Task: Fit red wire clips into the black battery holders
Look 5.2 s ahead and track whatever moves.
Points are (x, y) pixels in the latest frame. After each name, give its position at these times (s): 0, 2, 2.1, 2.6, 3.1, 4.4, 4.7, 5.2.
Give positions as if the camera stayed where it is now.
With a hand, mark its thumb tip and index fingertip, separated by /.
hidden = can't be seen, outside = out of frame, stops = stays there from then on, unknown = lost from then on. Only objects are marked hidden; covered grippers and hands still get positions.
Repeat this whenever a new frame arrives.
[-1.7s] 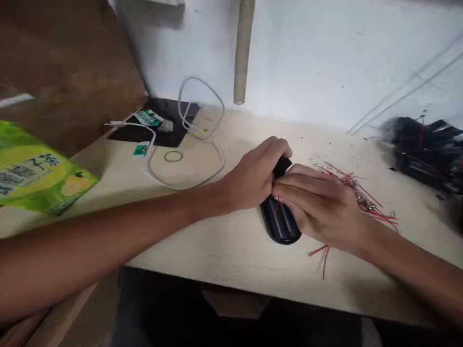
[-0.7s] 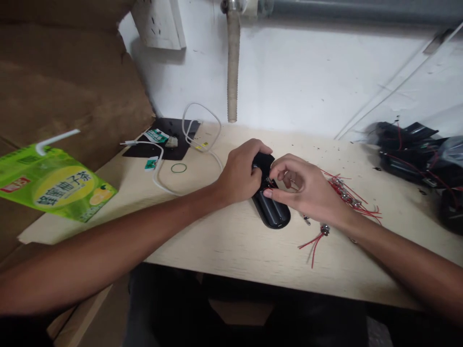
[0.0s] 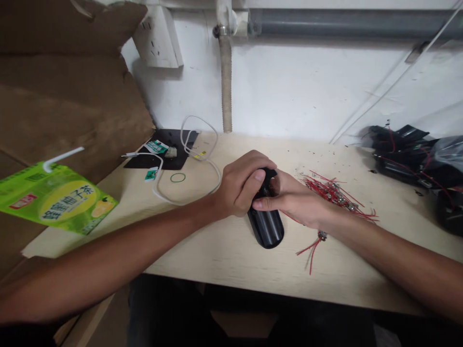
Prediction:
black battery holder: (399, 168) (399, 168) (399, 168) (395, 165) (391, 155) (254, 200) (253, 203) (262, 214)
left hand: (262, 175)/(278, 174) (254, 155)/(251, 173) (255, 158)/(251, 175) (256, 163)/(250, 178) (257, 167)/(245, 181) (240, 176)/(261, 170) (241, 174)/(263, 172) (245, 182)/(269, 178)

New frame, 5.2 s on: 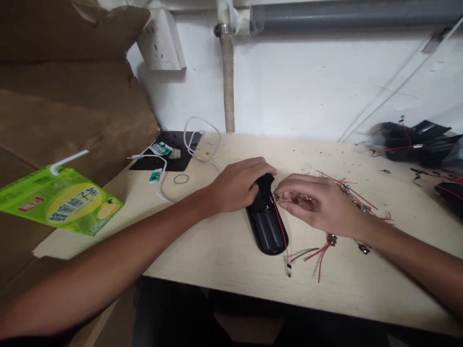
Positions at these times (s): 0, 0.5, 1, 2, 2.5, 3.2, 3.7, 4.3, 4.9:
black battery holder: (266, 216) (269, 223) (268, 223) (274, 221) (276, 223) (276, 220) (276, 217) (278, 224) (277, 232)
red wire clip: hidden hidden hidden hidden hidden hidden (312, 188) (301, 191) (276, 214)
left hand: (248, 182)/(273, 179) (251, 187)/(279, 182) (253, 188)/(279, 185) (251, 187)/(279, 184) (251, 189)/(279, 185) (250, 187)/(278, 183) (249, 183)/(278, 180) (253, 188)/(280, 184) (262, 192)/(285, 191)
right hand: (283, 199)/(277, 199) (280, 203)/(278, 203) (273, 206)/(271, 205) (274, 208)/(272, 201) (283, 209)/(274, 211) (290, 202)/(272, 201) (319, 195)/(318, 200) (299, 203)/(305, 202) (279, 213)/(278, 217)

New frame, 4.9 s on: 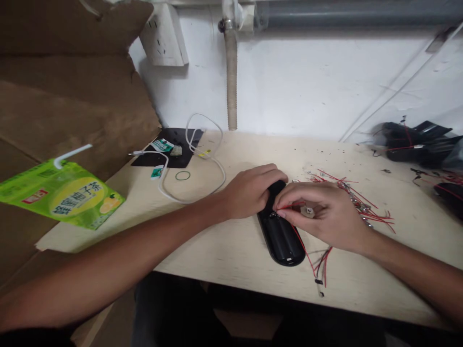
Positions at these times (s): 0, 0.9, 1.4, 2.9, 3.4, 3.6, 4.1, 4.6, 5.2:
black battery holder: (280, 227) (279, 228) (277, 230) (279, 229) (285, 223) (280, 221) (325, 167) (304, 171) (303, 169)
red wire clip: (278, 210) (273, 213) (273, 213) (264, 211) (268, 211) (259, 213) (276, 187) (294, 157) (295, 152)
left hand: (264, 189)/(287, 189) (274, 185)/(288, 192) (270, 185)/(284, 194) (270, 189)/(293, 183) (273, 192)/(298, 184) (245, 146)/(265, 146) (266, 152)/(267, 167) (275, 161)/(268, 182) (291, 202)/(278, 192)
right hand: (281, 209)/(280, 214) (277, 212)/(273, 216) (279, 213)/(271, 221) (265, 219)/(261, 199) (264, 226)/(260, 203) (265, 230)/(263, 210) (279, 194)/(285, 170) (288, 171)/(292, 169) (287, 167)/(290, 177)

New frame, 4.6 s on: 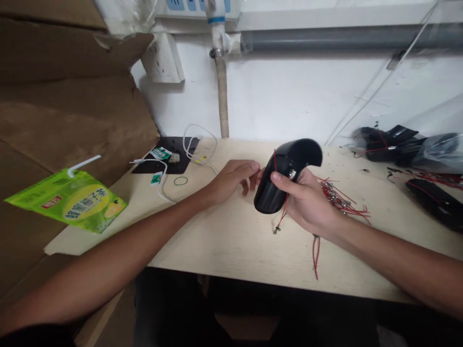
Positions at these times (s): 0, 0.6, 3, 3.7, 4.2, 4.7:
black battery holder: (435, 202) (435, 202) (369, 157) (261, 201) (263, 208) (265, 208)
red wire clip: hidden hidden hidden hidden (308, 179) (290, 180)
left hand: (261, 166)/(257, 184) (275, 200)/(266, 193) (257, 179)/(255, 181) (250, 179)/(260, 175) (253, 182)/(266, 179) (264, 184)/(275, 175)
right hand: (269, 173)/(274, 172) (271, 171)/(276, 179) (330, 178)/(317, 161) (312, 184)/(314, 186) (309, 179)/(315, 184) (292, 167)/(297, 170)

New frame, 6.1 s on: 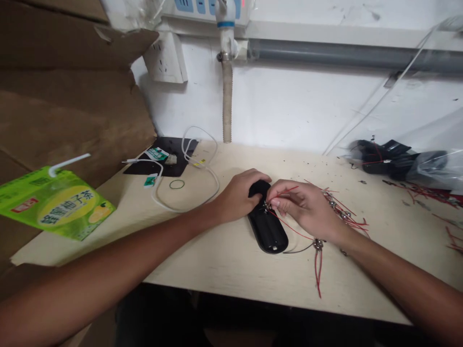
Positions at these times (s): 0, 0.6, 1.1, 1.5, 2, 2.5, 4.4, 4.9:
left hand: (256, 194)/(272, 185) (251, 196)/(274, 189) (255, 194)/(274, 190) (258, 193)/(273, 189) (260, 193)/(274, 190) (254, 190)/(270, 187) (250, 168)/(259, 168) (250, 176)/(257, 179)
right hand: (271, 201)/(271, 204) (266, 207)/(265, 212) (264, 210)/(265, 215) (263, 210)/(264, 216) (263, 214)/(261, 223) (258, 210)/(269, 196) outside unknown

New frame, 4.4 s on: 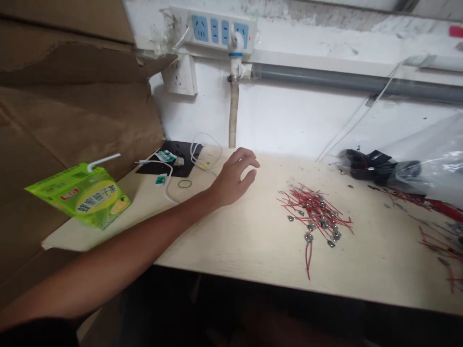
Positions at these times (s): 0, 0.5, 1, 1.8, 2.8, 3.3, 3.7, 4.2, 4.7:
black battery holder: (357, 164) (357, 164) (324, 162) (261, 160) (273, 211) (273, 218) stops
red wire clip: hidden hidden hidden hidden (330, 164) (278, 199) (276, 203) stops
left hand: (253, 170)/(260, 170) (251, 177)/(258, 179) (251, 180)/(258, 183) (253, 170)/(250, 148) (255, 198)/(272, 183) (258, 199)/(274, 186) (259, 202)/(274, 191) (259, 201)/(272, 189) (255, 200)/(273, 190)

